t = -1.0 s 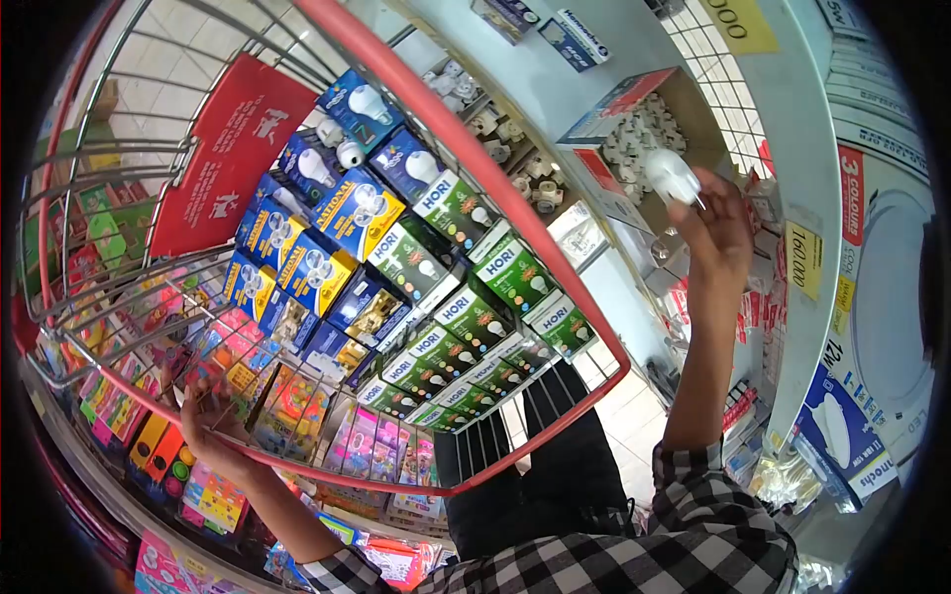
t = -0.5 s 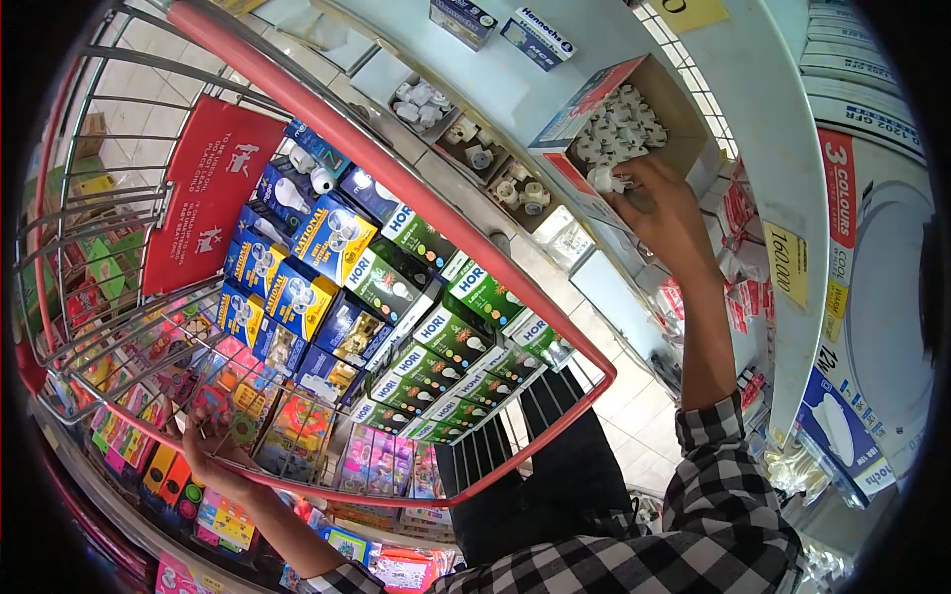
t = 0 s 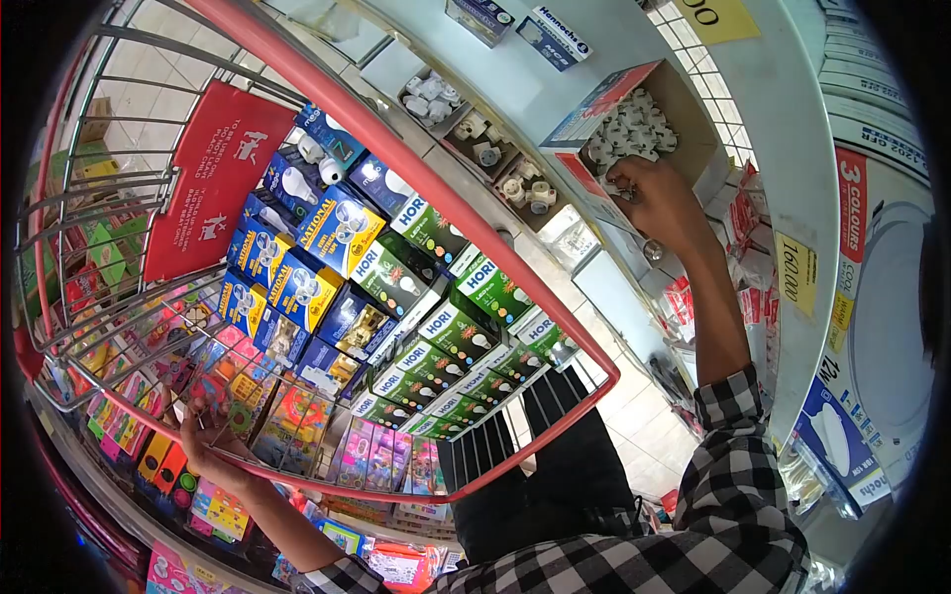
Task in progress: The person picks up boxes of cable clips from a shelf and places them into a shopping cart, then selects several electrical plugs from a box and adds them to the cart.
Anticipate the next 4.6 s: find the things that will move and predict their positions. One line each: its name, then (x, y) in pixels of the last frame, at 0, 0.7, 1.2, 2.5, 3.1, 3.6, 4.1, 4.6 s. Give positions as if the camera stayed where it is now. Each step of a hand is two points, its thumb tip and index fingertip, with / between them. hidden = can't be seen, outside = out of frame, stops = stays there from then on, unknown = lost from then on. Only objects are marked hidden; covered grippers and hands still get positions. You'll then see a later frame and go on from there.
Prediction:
white round electrical plug: (330, 171) (330, 171) (330, 171) (216, 306) (557, 274) (622, 249) (603, 166) (607, 171)
right hand: (624, 199)/(614, 177) (631, 200)/(607, 182) (404, 286)/(399, 268) (221, 336)/(230, 293) (560, 336)/(537, 212) (635, 268)/(621, 209) (610, 181)/(604, 147) (599, 180)/(593, 156)

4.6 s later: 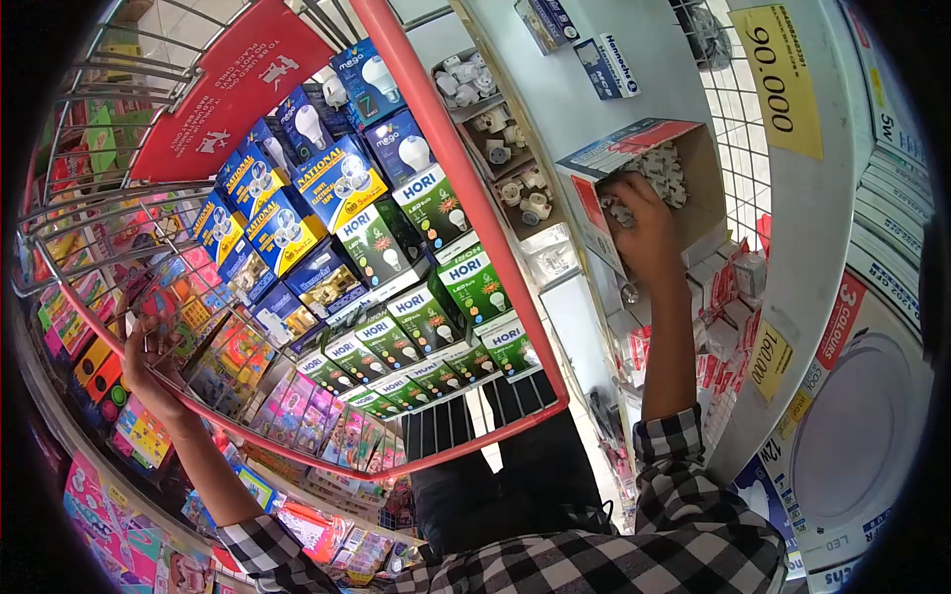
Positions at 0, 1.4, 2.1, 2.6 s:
right hand: (605, 214)/(607, 189) (610, 214)/(609, 194) (602, 208)/(600, 193) (607, 228)/(619, 234)

